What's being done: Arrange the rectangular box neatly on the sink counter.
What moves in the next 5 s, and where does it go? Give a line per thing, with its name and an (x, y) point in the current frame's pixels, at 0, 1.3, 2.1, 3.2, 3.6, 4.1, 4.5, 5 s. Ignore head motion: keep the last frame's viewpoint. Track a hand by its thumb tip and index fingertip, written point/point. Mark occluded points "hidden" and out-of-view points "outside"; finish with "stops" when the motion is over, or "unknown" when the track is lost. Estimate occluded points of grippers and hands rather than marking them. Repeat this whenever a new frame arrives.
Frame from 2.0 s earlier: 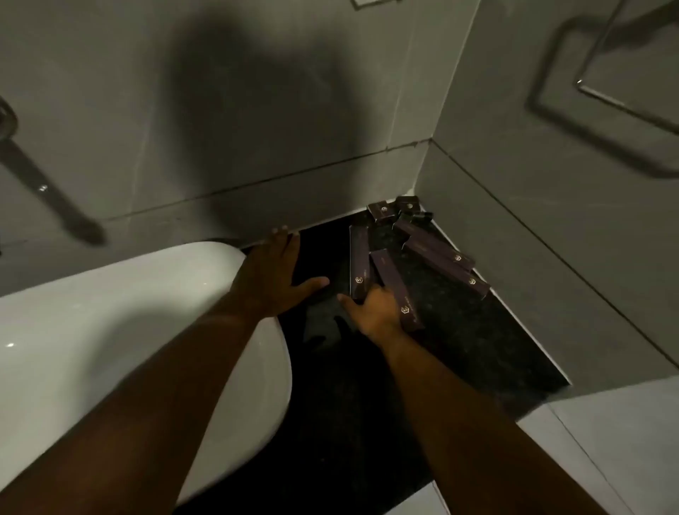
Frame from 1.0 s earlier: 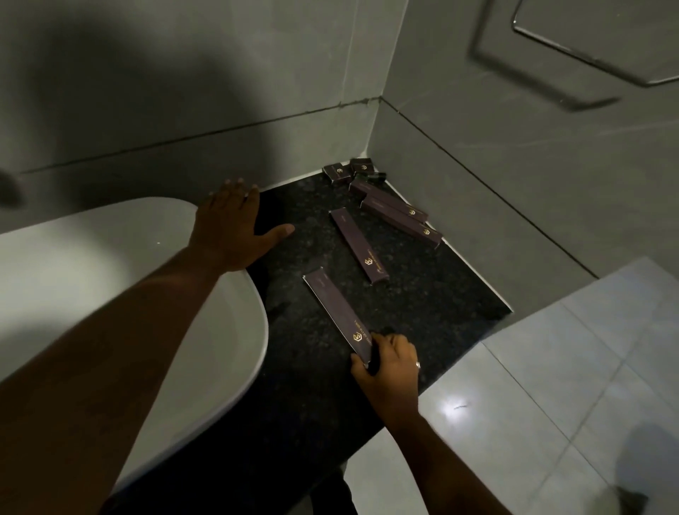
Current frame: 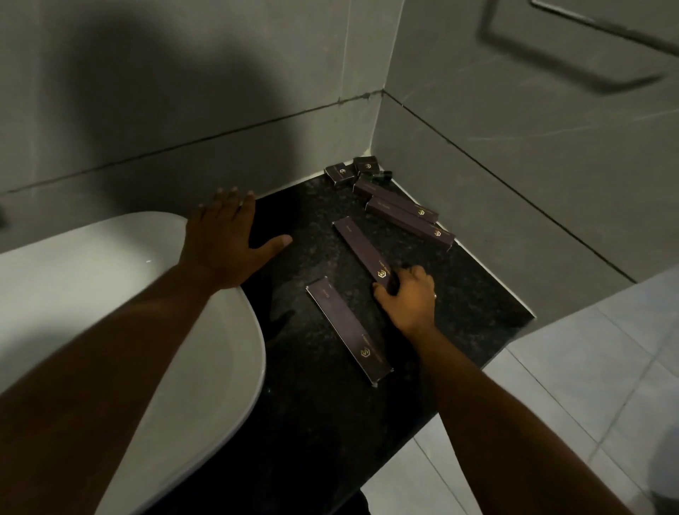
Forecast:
long brown box: (365, 253) (383, 297) (388, 303) stops
long brown box: (410, 224) (410, 224) (414, 250) (417, 270) (422, 275) stops
long brown box: (396, 199) (396, 199) (396, 199) (396, 199) (392, 200) (447, 249) (448, 248) hidden
left hand: (286, 237)/(248, 194) (286, 238)/(249, 198) (284, 236)/(249, 198) (286, 236)/(252, 198) (286, 235)/(251, 198) (286, 235)/(252, 198) (285, 236)/(252, 200) (271, 224)/(235, 192)
right hand: (376, 284)/(391, 272) (399, 330)/(420, 310) (430, 287)/(438, 276) (444, 271)/(464, 259) (418, 224)/(426, 211) (461, 286)/(471, 276) (461, 284)/(471, 275) (413, 218)/(430, 198)

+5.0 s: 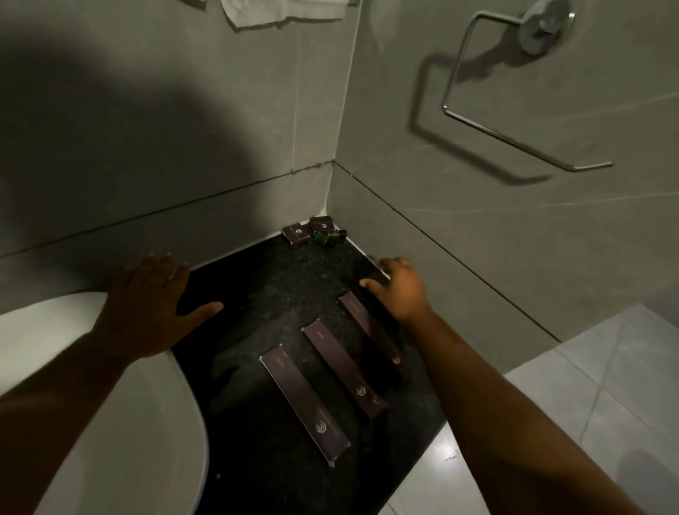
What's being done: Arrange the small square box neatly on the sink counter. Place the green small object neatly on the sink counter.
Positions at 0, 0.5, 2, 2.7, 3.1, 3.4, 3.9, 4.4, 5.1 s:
small square brown box: (296, 234) (287, 227) (249, 326) stops
small square brown box: (321, 224) (321, 224) (321, 224) (292, 220) (283, 286) (283, 286) (288, 303) stops
left hand: (217, 302)/(182, 265) (210, 293)/(184, 261) (203, 293)/(181, 260) stops
right hand: (363, 282)/(378, 261) (277, 235)/(290, 232) (287, 249)/(300, 242) (289, 235)/(297, 225) (289, 296)/(290, 259) (280, 302)/(289, 278) (298, 318)/(277, 291) (301, 257)/(303, 238) (317, 258)/(320, 252)

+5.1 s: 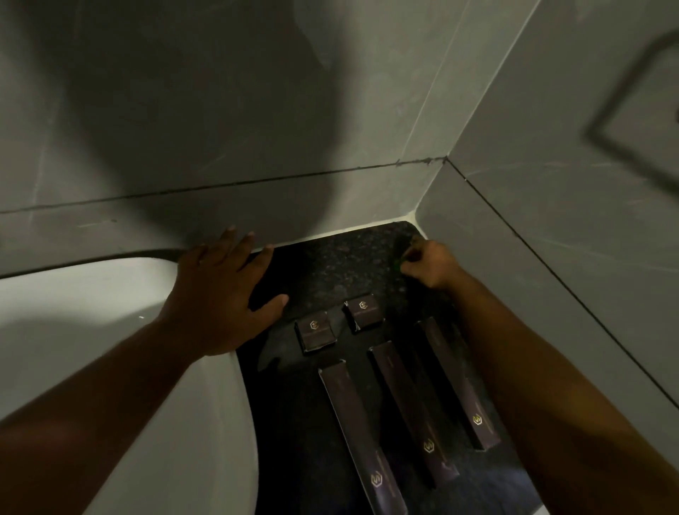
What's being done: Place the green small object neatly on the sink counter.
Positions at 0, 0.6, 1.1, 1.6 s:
small green bottle: (410, 255) (410, 294) stops
small black-capped bottle: (424, 245) (424, 245) (421, 244) (447, 274)
right hand: (402, 269)/(405, 262) (407, 273)/(414, 277) (419, 252)/(422, 246) (442, 282)/(444, 271)

